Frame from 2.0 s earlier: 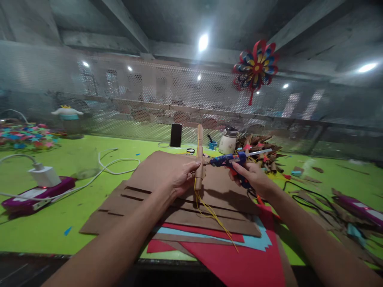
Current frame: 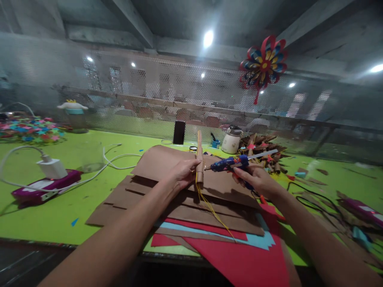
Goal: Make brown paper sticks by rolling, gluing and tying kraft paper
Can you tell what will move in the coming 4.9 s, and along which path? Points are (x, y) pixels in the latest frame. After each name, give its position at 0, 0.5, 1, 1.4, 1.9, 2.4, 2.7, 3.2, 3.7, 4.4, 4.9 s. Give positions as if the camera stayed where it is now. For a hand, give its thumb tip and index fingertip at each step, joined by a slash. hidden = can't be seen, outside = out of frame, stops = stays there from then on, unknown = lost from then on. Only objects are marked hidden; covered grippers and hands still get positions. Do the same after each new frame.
folded brown paper stick with yellow string: (199, 159) (200, 160) (201, 160) (200, 160) (201, 161) (201, 161) (200, 160) (199, 161) (199, 154) (194, 138) (195, 137)
left hand: (201, 162)/(203, 162) (202, 163)/(203, 163) (203, 163)/(205, 164) (202, 164)/(205, 164) (202, 164)/(205, 165) (202, 164)/(205, 165) (201, 164)/(204, 165) (200, 164)/(203, 165) (202, 162)/(204, 163) (202, 153)/(203, 152) (206, 155)/(206, 151)
right hand: (235, 170)/(238, 181) (234, 171)/(239, 182) (234, 170)/(237, 181) (234, 173)/(238, 183) (234, 172)/(237, 182) (235, 171)/(237, 181) (235, 172)/(239, 184) (234, 175)/(237, 186) (230, 168)/(230, 163) (201, 169)/(199, 170) (204, 169)/(204, 178)

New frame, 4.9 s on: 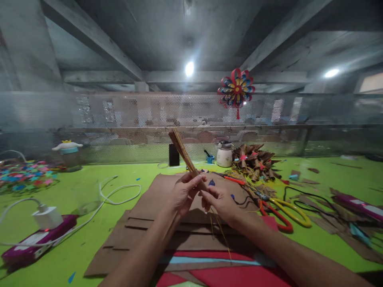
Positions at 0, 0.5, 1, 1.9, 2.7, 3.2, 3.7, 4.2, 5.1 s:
folded brown paper stick with yellow string: (189, 163) (187, 163) (191, 166) (196, 173) (197, 171) (188, 167) (184, 169) (185, 171) (190, 170)
left hand: (201, 178)/(201, 173) (204, 179)/(203, 172) (202, 176)/(204, 178) (201, 178)/(204, 182) (206, 182)/(207, 181) (192, 172)/(196, 172) (189, 172)/(192, 172) (187, 171)/(191, 172) (195, 174)/(196, 175)
right hand: (201, 192)/(203, 201) (204, 192)/(203, 199) (204, 193)/(198, 199) (203, 195)/(199, 203) (203, 195)/(204, 195) (199, 204)/(195, 216) (205, 199)/(198, 216) (209, 196)/(202, 206) (199, 211)/(199, 220)

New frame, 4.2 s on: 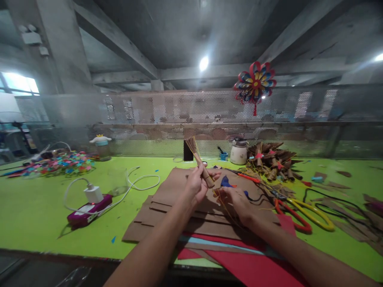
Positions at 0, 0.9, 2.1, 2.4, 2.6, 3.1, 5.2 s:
folded brown paper stick with yellow string: (200, 163) (206, 163) (196, 164) (197, 159) (204, 157) (213, 165) hidden
left hand: (203, 164)/(206, 165) (210, 167)/(211, 168) (203, 165)/(203, 167) (204, 164)/(203, 167) (206, 164)/(209, 168) (221, 171)/(214, 171) unknown
right hand: (223, 187)/(216, 196) (214, 200)/(213, 207) (213, 220)/(222, 226) (222, 183)/(221, 187) (215, 187)/(213, 181) (212, 194)/(210, 195) (236, 180)/(236, 183)

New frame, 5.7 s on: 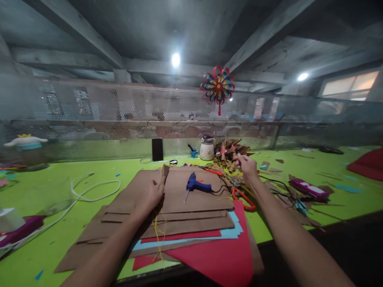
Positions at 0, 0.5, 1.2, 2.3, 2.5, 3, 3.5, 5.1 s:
loose yellow string: (235, 166) (223, 170) (218, 153) (204, 162) (205, 160) (168, 172) (100, 165) hidden
right hand: (238, 154)/(236, 159) (221, 163)/(221, 169) (213, 137)/(214, 137) (203, 166)/(208, 170) (207, 164)/(208, 169) (224, 164)/(227, 167) (245, 166)/(246, 164) (219, 166)/(217, 163)

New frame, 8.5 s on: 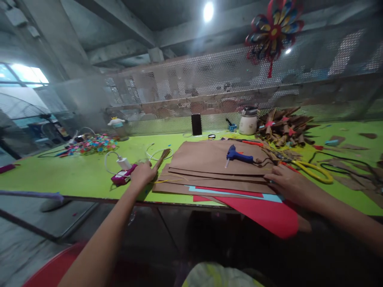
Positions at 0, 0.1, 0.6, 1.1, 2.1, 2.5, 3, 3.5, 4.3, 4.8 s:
stack of brown, red and blue paper sheets: (212, 166) (212, 166) (217, 164) (215, 161) (215, 163) (215, 160) (212, 157) (210, 159) (212, 163) (212, 163)
small brown paper rectangle: hidden hidden hidden hidden hidden hidden (246, 173) (244, 186) (237, 188) (236, 181)
left hand: (157, 166)/(151, 168) (158, 164)/(153, 164) (187, 180)/(188, 176) (163, 192)/(163, 196) (218, 185)/(235, 173) (216, 168)/(217, 173) (218, 164)/(214, 170) (217, 167)/(215, 173) (242, 183)/(248, 179) (233, 172)/(241, 173)
right hand: (270, 182)/(265, 181) (270, 180)/(268, 184) (267, 168)/(268, 173) (265, 159)/(267, 163) (297, 200)/(274, 186) (278, 165)/(271, 165) (282, 180)/(272, 175) (264, 185)/(256, 183) (259, 183)/(246, 173) (245, 181)/(246, 185)

